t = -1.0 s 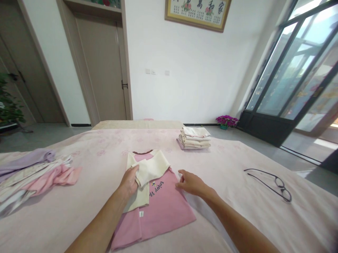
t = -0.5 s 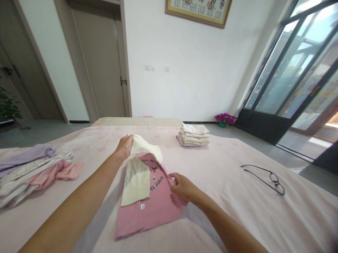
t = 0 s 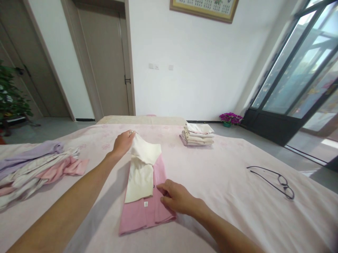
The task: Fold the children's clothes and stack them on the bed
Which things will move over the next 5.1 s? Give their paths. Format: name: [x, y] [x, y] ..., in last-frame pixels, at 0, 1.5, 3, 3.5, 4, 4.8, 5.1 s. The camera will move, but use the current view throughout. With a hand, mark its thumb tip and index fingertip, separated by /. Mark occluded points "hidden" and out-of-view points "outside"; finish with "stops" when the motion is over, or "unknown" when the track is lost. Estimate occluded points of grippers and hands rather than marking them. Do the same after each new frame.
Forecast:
left hand: [135, 133]/[135, 137] [160, 187]/[161, 189] [163, 193]/[167, 177] [155, 192]/[167, 186] [156, 198]/[163, 190] [131, 183]/[136, 172] [133, 181]/[136, 167]

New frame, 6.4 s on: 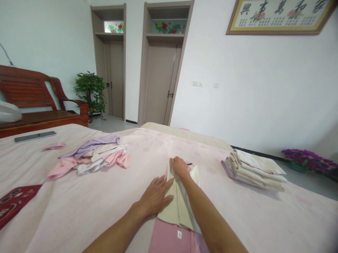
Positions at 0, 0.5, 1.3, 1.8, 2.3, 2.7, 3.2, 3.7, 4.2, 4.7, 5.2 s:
pink shirt with cream sleeves: [179, 204] [179, 204] [178, 204] [182, 205] [184, 209] [184, 209] [184, 210] [184, 207] [185, 211] [184, 190] [183, 191]
left hand: [172, 197]/[173, 181] [173, 198]/[173, 181] [170, 196]/[171, 180] [173, 201]/[176, 186] [164, 201]/[167, 202] [159, 218]/[164, 221] [162, 219]/[166, 220] [165, 195]/[166, 197] [163, 213]/[167, 208] [168, 188]/[161, 201] [167, 186]/[165, 179]
right hand: [172, 160]/[174, 162] [171, 161]/[173, 164] [172, 160]/[173, 159] [179, 170]/[178, 164] [216, 224]/[204, 214] [215, 231]/[200, 225] [210, 233]/[197, 225] [208, 210]/[202, 213] [211, 246]/[202, 233] [206, 202]/[203, 209] [209, 205]/[205, 195]

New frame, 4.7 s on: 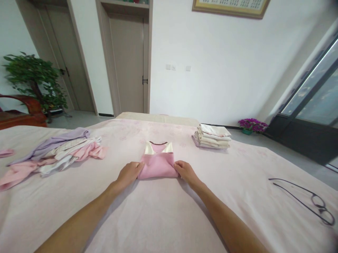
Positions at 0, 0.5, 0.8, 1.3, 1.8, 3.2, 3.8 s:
left hand: [144, 164]/[139, 175] [143, 163]/[142, 159] [142, 164]/[143, 158] [139, 162]/[141, 159] [144, 156]/[144, 155] [140, 170]/[150, 165] [142, 170]/[149, 163]
right hand: [175, 166]/[174, 172] [178, 168]/[176, 162] [177, 171]/[175, 164] [180, 166]/[177, 163] [175, 157]/[177, 153] [179, 172]/[172, 166] [177, 171]/[171, 164]

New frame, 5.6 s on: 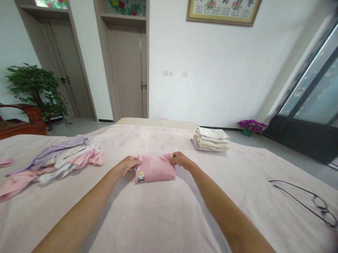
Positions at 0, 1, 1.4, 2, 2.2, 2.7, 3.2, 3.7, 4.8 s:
pink shirt with cream sleeves: [155, 169] [156, 175] [156, 175] [157, 175] [157, 176] [156, 177] [159, 178] [162, 177] hidden
right hand: [171, 162]/[172, 160] [173, 165]/[175, 161] [172, 166]/[172, 160] [164, 177]/[163, 164] [166, 176]/[164, 165] [174, 176]/[173, 166] [182, 173]/[181, 167] [177, 183]/[169, 190] unknown

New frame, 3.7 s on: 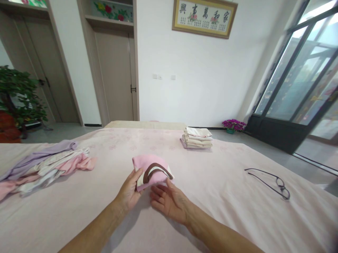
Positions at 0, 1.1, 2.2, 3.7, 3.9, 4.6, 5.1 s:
pink shirt with cream sleeves: [152, 171] hidden [199, 129] stops
lilac ribbed pants: [39, 155] [39, 155] [39, 155] [39, 155] [39, 155] [38, 152] [44, 151]
left hand: [145, 169]/[145, 164] [150, 173]/[148, 169] [149, 172]/[147, 169] [115, 160]/[119, 155] [71, 155]/[73, 147] [45, 155]/[31, 153] [39, 157]/[34, 160]

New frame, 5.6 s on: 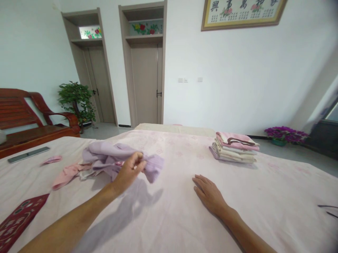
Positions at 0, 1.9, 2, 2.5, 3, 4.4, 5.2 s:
lilac ribbed pants: [117, 157] [182, 201] [183, 200] [216, 203] [212, 201] [213, 202] [211, 201]
left hand: [152, 171]/[153, 170] [145, 232]/[165, 213] [140, 214]/[157, 210] [162, 181]/[162, 181] [179, 166]/[176, 165] [148, 178]/[144, 181] unknown
right hand: [196, 186]/[193, 179] [211, 202]/[207, 187] [218, 196]/[211, 184] [270, 190]/[272, 188] [256, 195]/[259, 188] [260, 200]/[251, 192] [253, 181]/[257, 194]

